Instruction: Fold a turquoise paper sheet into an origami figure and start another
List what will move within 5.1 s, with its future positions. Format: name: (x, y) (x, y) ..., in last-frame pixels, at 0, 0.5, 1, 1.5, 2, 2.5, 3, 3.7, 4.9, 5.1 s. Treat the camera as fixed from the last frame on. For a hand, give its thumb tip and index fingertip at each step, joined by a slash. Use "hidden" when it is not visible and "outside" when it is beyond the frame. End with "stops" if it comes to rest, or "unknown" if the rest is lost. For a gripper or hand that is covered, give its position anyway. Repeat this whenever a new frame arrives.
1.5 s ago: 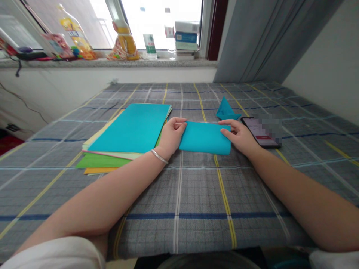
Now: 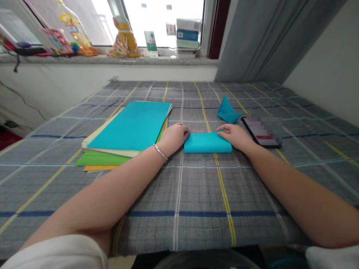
left hand: (187, 132)/(189, 134) (188, 133)/(190, 135) (188, 133)/(191, 134) (191, 136)/(192, 137) (202, 144)/(192, 140) (202, 147)/(201, 134) (205, 148)/(203, 133) (209, 153)/(204, 135) (209, 158)/(205, 135) (207, 160)/(204, 135)
right hand: (218, 134)/(216, 132) (218, 134)/(216, 133) (219, 136)/(215, 134) (219, 136)/(215, 134) (219, 136)/(215, 133) (219, 136)/(215, 133) (219, 135)/(215, 133) (212, 147)/(212, 146) (211, 159)/(219, 151) (214, 159)/(222, 150)

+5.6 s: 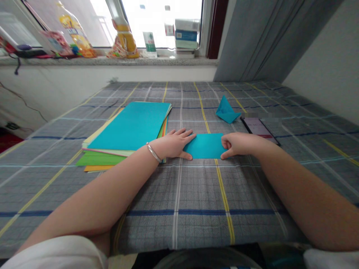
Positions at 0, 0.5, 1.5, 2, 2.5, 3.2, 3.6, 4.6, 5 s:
turquoise origami paper sheet: (206, 146) (206, 146) (206, 138) (205, 133) (205, 130) (202, 124) (204, 130) stops
left hand: (192, 159)/(196, 135) (184, 160)/(186, 132) (205, 143)/(201, 141) (206, 140)/(201, 141) (198, 133)/(196, 136) (191, 124)/(188, 127) (199, 134)/(196, 135) (202, 135)/(202, 138) (202, 135)/(199, 138)
right hand: (223, 159)/(228, 150) (229, 159)/(233, 150) (210, 142)/(209, 142) (209, 139)/(208, 142) (215, 136)/(213, 137) (221, 130)/(221, 132) (209, 137)/(210, 138) (206, 139)/(204, 141) (206, 138)/(206, 141)

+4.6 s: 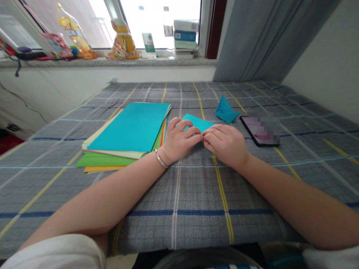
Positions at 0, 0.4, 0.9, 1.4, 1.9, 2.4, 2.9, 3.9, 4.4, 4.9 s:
turquoise origami paper sheet: (201, 126) (202, 128) (203, 130) (204, 127) (206, 125) (208, 125) (205, 132) (208, 133) (206, 135) (205, 133)
left hand: (201, 136)/(201, 138) (201, 136)/(198, 138) (200, 135)/(196, 138) (198, 133)/(192, 135) (194, 130)/(187, 130) (192, 130)/(186, 130) (194, 138)/(190, 139) (195, 145)/(191, 146) (188, 134)/(184, 126) (186, 129)/(185, 127)
right hand: (205, 139)/(203, 141) (205, 139)/(205, 141) (208, 138)/(209, 141) (219, 133)/(218, 136) (224, 130)/(224, 131) (227, 129)/(228, 131) (218, 139)/(216, 138) (234, 132)/(234, 135) (218, 138)/(218, 125) (220, 134)/(223, 115)

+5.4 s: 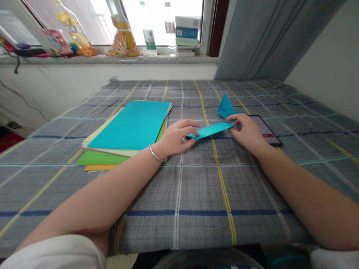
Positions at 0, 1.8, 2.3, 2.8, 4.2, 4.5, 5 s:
turquoise origami paper sheet: (212, 130) (206, 132) (206, 135) stops
right hand: (231, 128)/(226, 122) (216, 155)/(201, 155) (215, 155)/(211, 156) (212, 141)/(215, 143) (214, 138)/(219, 142) (213, 137)/(219, 141) (212, 140)/(210, 135)

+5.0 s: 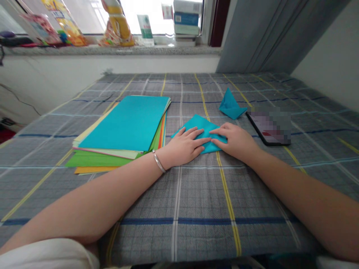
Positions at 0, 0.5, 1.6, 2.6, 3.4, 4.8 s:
left hand: (204, 148)/(211, 140) (198, 141)/(200, 132) (206, 147)/(210, 139) (208, 149)/(211, 138) (201, 155)/(208, 136) (205, 154)/(212, 142)
right hand: (213, 139)/(212, 134) (212, 142)/(210, 137) (214, 140)/(216, 136) (210, 144)/(215, 138) (208, 150)/(214, 138) (209, 151)/(214, 137)

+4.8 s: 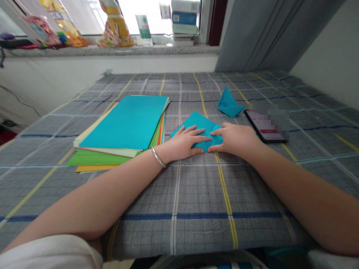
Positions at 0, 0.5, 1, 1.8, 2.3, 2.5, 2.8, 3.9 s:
turquoise origami paper sheet: (206, 133) (207, 133) (208, 135) (208, 135) (208, 133) (205, 129) (203, 126) (200, 121)
left hand: (203, 152)/(210, 140) (202, 152)/(211, 140) (199, 152)/(208, 136) (190, 152)/(204, 132) (197, 150)/(199, 143) (198, 144)/(196, 142) (200, 140)/(195, 139) (192, 128)/(189, 131)
right hand: (207, 149)/(213, 135) (219, 148)/(223, 127) (229, 147)/(229, 124) (240, 147)/(230, 129) (232, 147)/(221, 120) (216, 144)/(213, 142) (212, 138)/(210, 139) (228, 128)/(226, 129)

